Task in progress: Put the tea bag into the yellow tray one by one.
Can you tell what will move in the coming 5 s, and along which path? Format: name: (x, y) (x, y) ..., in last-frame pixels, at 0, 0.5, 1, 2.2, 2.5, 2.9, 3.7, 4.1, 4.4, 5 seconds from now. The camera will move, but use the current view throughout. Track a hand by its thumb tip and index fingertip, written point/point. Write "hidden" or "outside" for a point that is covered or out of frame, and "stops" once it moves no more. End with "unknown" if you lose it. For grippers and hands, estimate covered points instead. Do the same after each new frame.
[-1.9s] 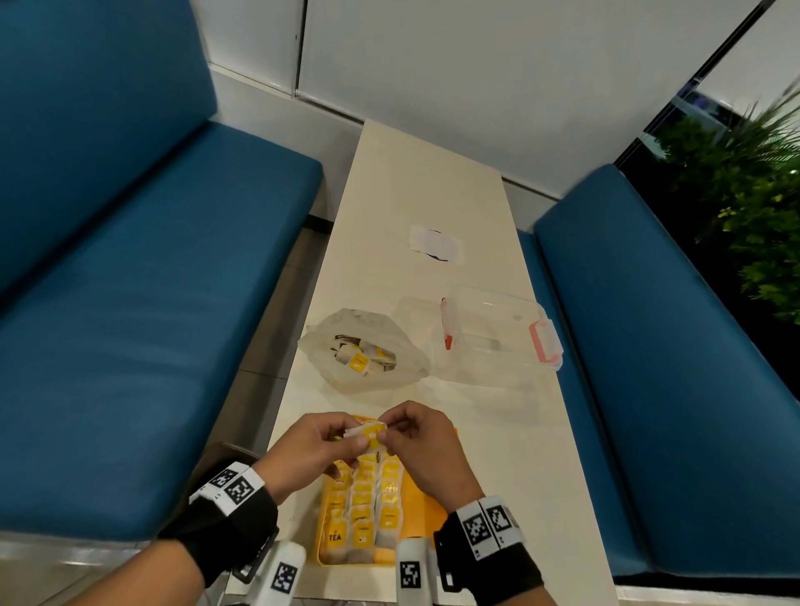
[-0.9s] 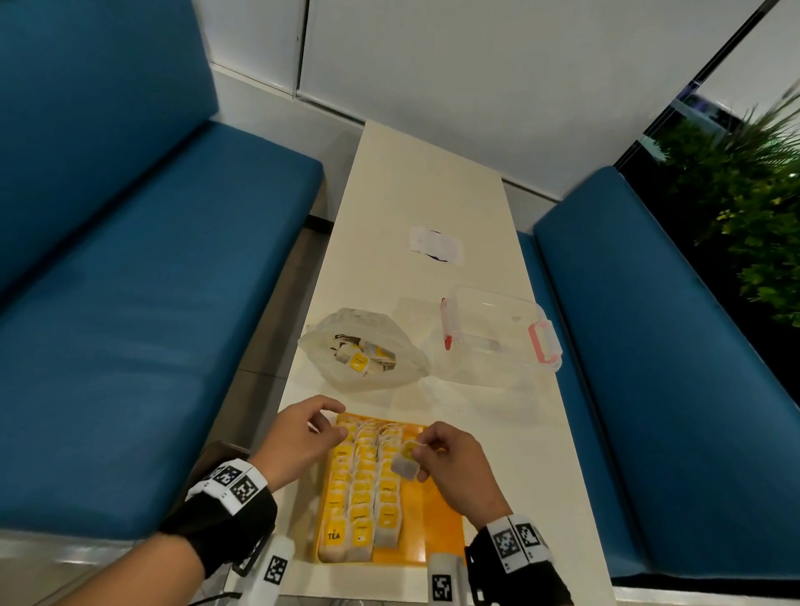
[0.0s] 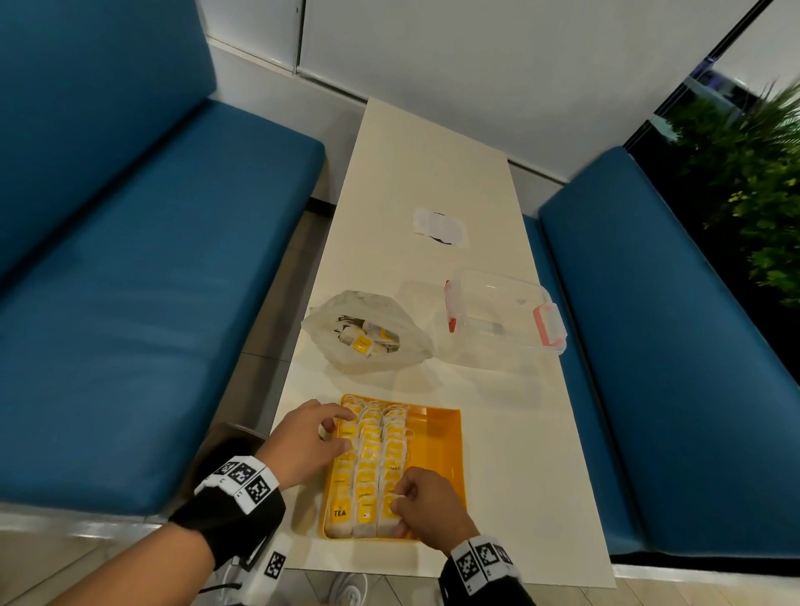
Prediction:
translucent plastic bag: (366, 331) (366, 331) (378, 319) (389, 321) (388, 326) (389, 325) (381, 319) (395, 326) (384, 332) (384, 332)
bunch of tea bags: hidden hidden hidden hidden hidden hidden (399, 330) (375, 312) (366, 343) (354, 415)
left hand: (350, 440)/(356, 415) (359, 428)/(360, 404) (359, 335)/(361, 300) unknown
right hand: (398, 506)/(397, 500) (393, 497)/(406, 482) (427, 326)/(426, 323) (430, 328)/(422, 329) (432, 327)/(422, 327) (438, 325)/(428, 328) (442, 324)/(435, 328) (445, 321)/(438, 325) (424, 339)/(441, 315) (381, 405)/(390, 399)

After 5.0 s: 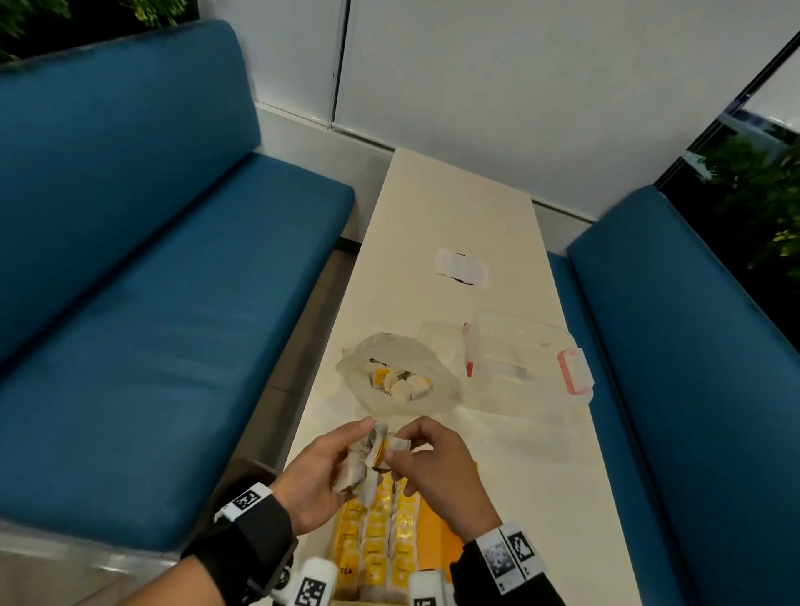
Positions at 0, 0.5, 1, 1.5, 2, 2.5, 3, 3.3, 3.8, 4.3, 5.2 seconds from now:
bunch of tea bags: (361, 462) (352, 475) (348, 472) (335, 476) (333, 471) (334, 469) (341, 477) (341, 477) (340, 479) (345, 467) (367, 465)
tea bag with yellow tag: (395, 450) (392, 464) (393, 469) (422, 466) (449, 476) (449, 470) (434, 469) stops
left hand: (373, 421)/(395, 430) (375, 443)/(378, 438) (360, 439)/(373, 437) (348, 446)/(359, 449) (346, 445)/(358, 447) (347, 444)/(359, 447) (356, 451)/(368, 459) (356, 454)/(366, 461) (356, 454)/(363, 461) (359, 443)/(371, 451) (388, 429)/(407, 447)
right hand: (390, 453)/(399, 447) (404, 475)/(399, 454) (398, 475)/(389, 447) (428, 471)/(418, 451) (452, 468)/(446, 465) (459, 470)/(449, 473) (429, 470)/(441, 465) (437, 462)/(437, 464) (429, 461)/(440, 458) (448, 448)/(444, 438) (398, 445)/(390, 435)

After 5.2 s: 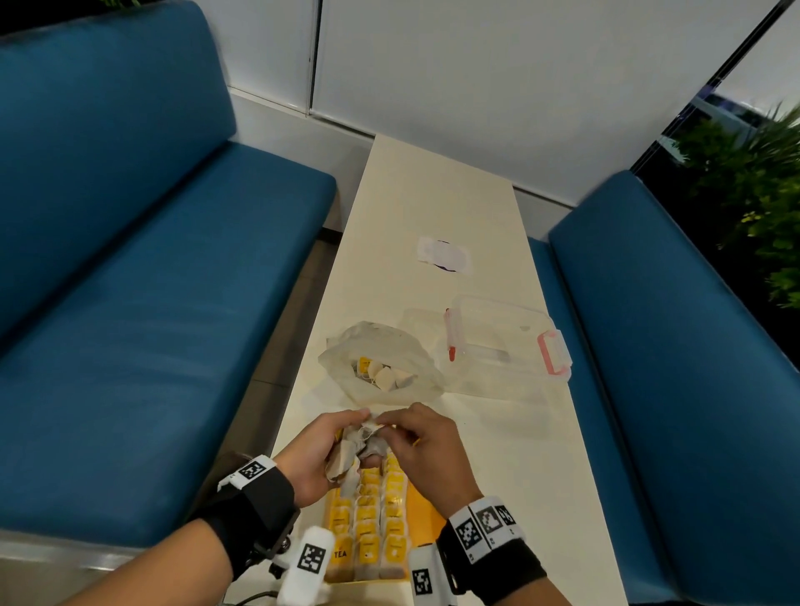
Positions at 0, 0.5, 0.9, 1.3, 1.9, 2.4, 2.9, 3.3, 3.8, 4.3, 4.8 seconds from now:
bunch of tea bags: (352, 450) (348, 446) (331, 445) (310, 448) (311, 435) (321, 438) stops
tea bag with yellow tag: (374, 432) (390, 420) (419, 430) (433, 467) (418, 486) (419, 457) stops
left hand: (372, 414)/(392, 430) (366, 415)/(372, 423) (356, 419)/(351, 420) (337, 423)/(337, 421) (342, 426)/(334, 433) (346, 455)/(337, 440) (345, 455)/(337, 440) (345, 455)/(337, 439) (348, 453)/(338, 437) (349, 454)/(339, 438) (338, 399)/(336, 422)
right hand: (383, 429)/(374, 420) (403, 418)/(397, 408) (428, 435)/(428, 432) (436, 464)/(435, 463) (422, 490)/(422, 480) (422, 457)/(425, 455) (429, 456)/(421, 449) (426, 452)/(416, 454) (429, 465)/(422, 464) (423, 459)/(412, 470) (434, 459)/(423, 454)

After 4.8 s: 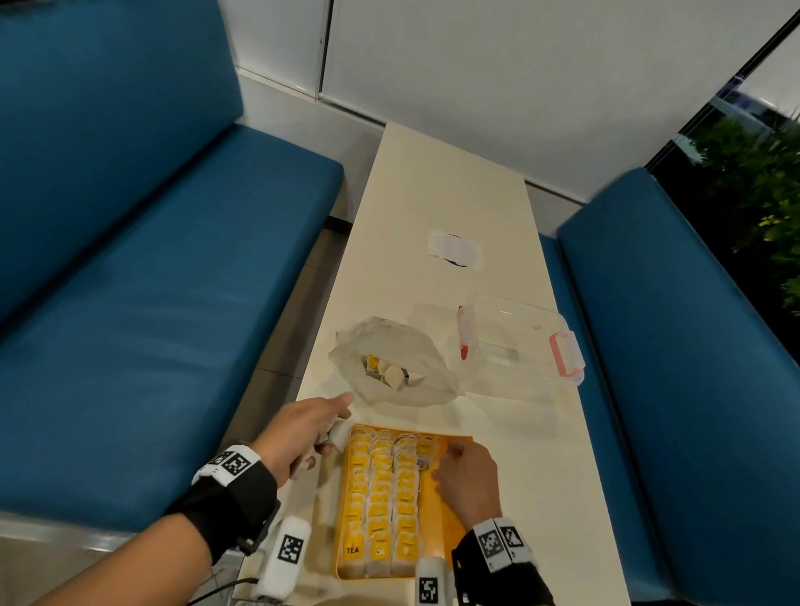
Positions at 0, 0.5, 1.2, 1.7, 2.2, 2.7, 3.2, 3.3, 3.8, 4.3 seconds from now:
bunch of tea bags: (332, 431) (351, 435) (352, 434) (352, 438) (339, 432) (348, 429) (353, 433) stops
tea bag with yellow tag: hidden hidden (367, 429) (380, 439) (418, 428) (437, 475) (430, 464) (429, 462) (426, 461) hidden
left hand: (350, 397)/(348, 420) (368, 397)/(376, 415) (363, 393)/(365, 406) (382, 414)/(385, 408) (362, 403)/(361, 401) (374, 418)/(367, 400) (381, 430)/(374, 409) (381, 430)/(374, 409) (377, 417)/(375, 409) (361, 391)/(374, 403)
right hand: (444, 459)/(433, 453) (355, 465)/(364, 445) (362, 446)/(366, 446) (386, 436)/(384, 436) (427, 435)/(431, 431) (452, 477)/(444, 474) (432, 471)/(436, 467) (429, 468)/(434, 464) (435, 459)/(435, 455) (385, 449)/(384, 431)

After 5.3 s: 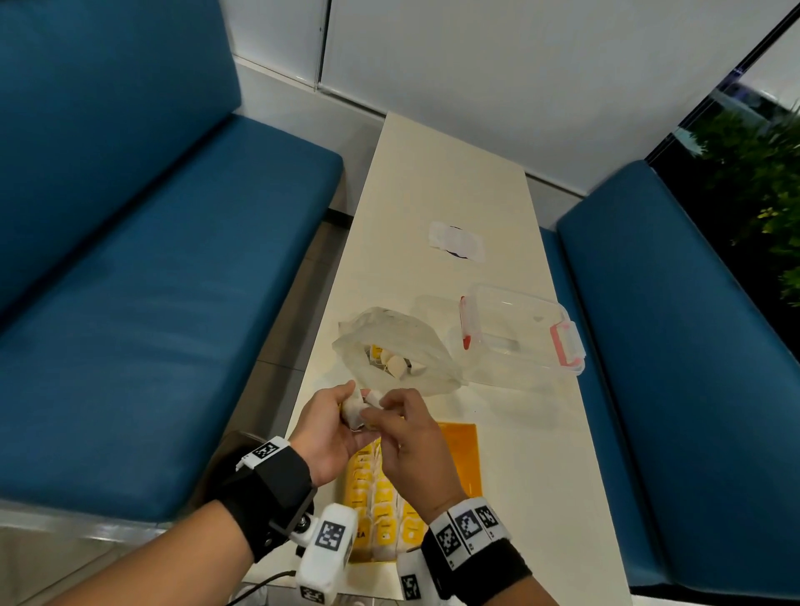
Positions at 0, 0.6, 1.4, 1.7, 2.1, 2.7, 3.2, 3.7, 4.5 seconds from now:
tea bag with yellow tag: (372, 404) (422, 426) (433, 466) (430, 455) (430, 452) hidden hidden (431, 462) (431, 462)
tea bag with yellow tag: hidden hidden hidden hidden hidden (385, 418) (384, 427) (403, 411) (396, 407)
left hand: (356, 385)/(378, 391) (352, 382)/(369, 388) (356, 388)/(368, 395) (353, 387)/(365, 394) (354, 386)/(367, 395) (360, 389)/(380, 403) (359, 393)/(383, 410) (367, 385)/(371, 395) (392, 404)/(396, 405)
right hand: (385, 433)/(358, 412) (433, 417)/(434, 420) (449, 460)/(435, 454) (441, 456)/(439, 457) (440, 454)/(438, 446) (402, 439)/(388, 406) (391, 432)/(390, 413) (410, 420)/(410, 408) (402, 420)/(405, 403)

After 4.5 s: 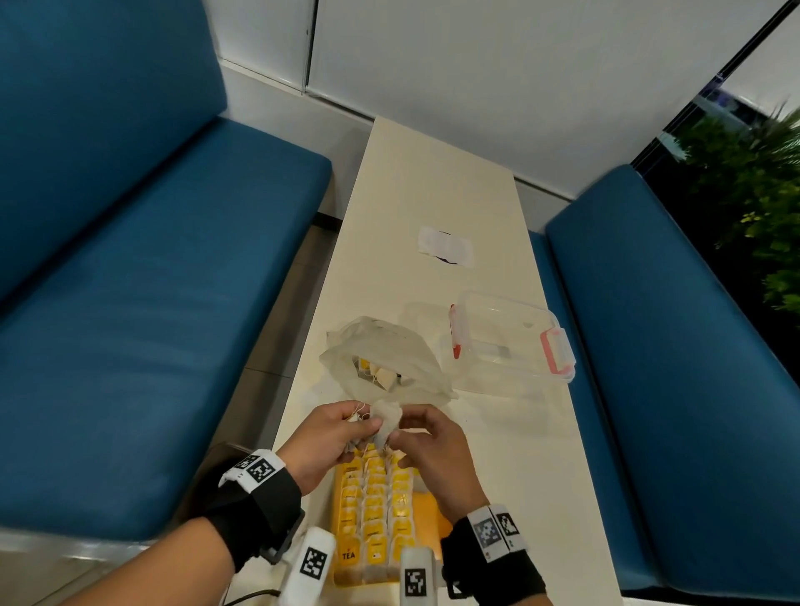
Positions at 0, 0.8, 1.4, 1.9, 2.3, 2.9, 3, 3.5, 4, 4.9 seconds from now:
bunch of tea bags: (358, 425) (358, 423) (341, 413) (354, 434) (352, 435) (348, 431) (349, 432) (349, 426) (364, 451) (381, 434)
tea bag with yellow tag: (385, 422) (385, 422) (425, 429) (430, 484) (423, 489) stops
tea bag with yellow tag: hidden hidden hidden hidden hidden hidden hidden hidden (389, 460) (413, 442)
left hand: (381, 419)/(386, 419) (382, 409)/(382, 420) (353, 402)/(350, 414) (361, 426)/(356, 439) (362, 433)/(351, 450) (357, 432)/(353, 442) (357, 432)/(354, 443) (358, 423)/(357, 430) (396, 446)/(391, 453) (412, 448)/(405, 439)
right hand: (392, 435)/(395, 417) (393, 416)/(398, 410) (430, 433)/(435, 432) (442, 474)/(437, 475) (435, 480)/(429, 479) (436, 475)/(431, 473) (431, 475)/(428, 472) (436, 462)/(433, 461) (401, 450)/(389, 432) (413, 435)/(419, 433)

